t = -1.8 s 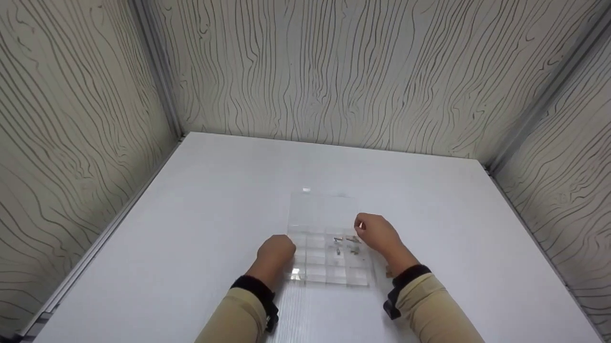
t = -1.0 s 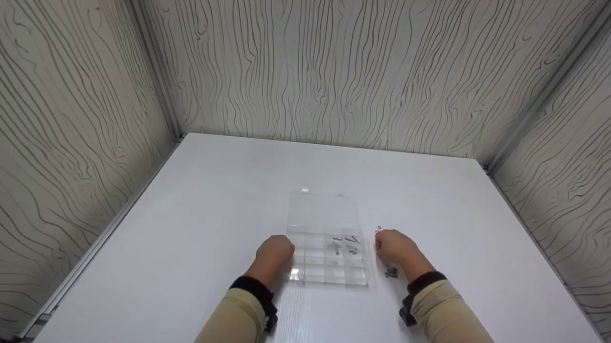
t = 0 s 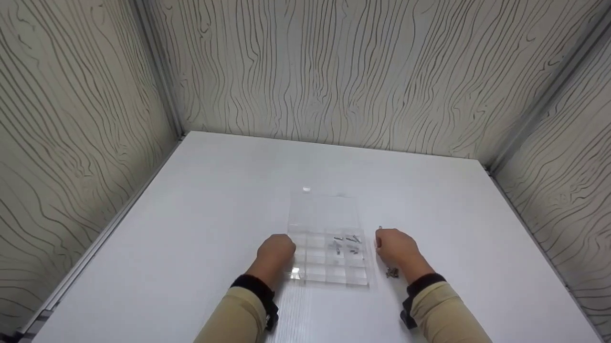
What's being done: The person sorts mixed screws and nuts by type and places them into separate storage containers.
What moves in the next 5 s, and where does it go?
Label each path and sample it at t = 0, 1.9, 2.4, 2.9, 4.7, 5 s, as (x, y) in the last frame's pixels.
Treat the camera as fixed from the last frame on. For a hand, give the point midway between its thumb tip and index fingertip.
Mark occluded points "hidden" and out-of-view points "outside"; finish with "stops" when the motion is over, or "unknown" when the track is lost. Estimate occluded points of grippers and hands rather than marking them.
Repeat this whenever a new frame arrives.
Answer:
right hand: (386, 257) (368, 252) (391, 251) (392, 260) (386, 249) (387, 252)

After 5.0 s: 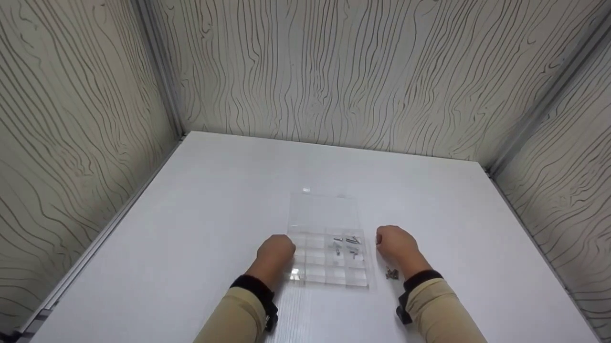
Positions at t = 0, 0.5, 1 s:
right hand: (387, 254) (377, 252) (370, 271)

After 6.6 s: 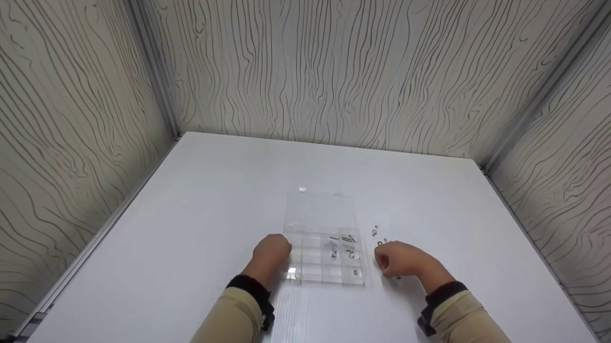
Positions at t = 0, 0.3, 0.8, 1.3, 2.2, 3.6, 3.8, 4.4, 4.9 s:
short silver screw: hidden (384, 274) (375, 261) (360, 253) hidden hidden hidden hidden hidden
short silver screw: hidden hidden hidden hidden (384, 266) (341, 246) (337, 249) hidden hidden
right hand: (391, 276) (392, 278) (383, 267) (367, 260) (393, 273) (349, 254) (346, 256) (377, 253) (391, 263)

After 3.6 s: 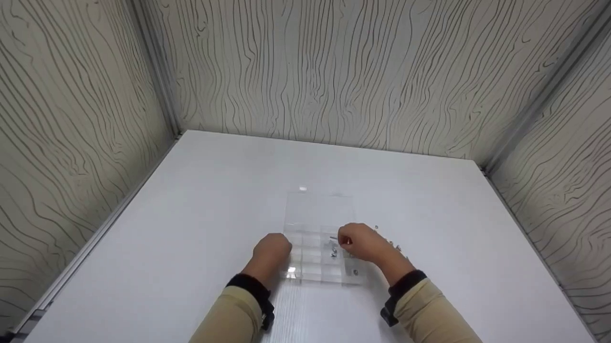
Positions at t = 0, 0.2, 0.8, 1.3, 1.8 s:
right hand: (350, 254) (346, 256) (377, 254) (391, 263) (390, 262)

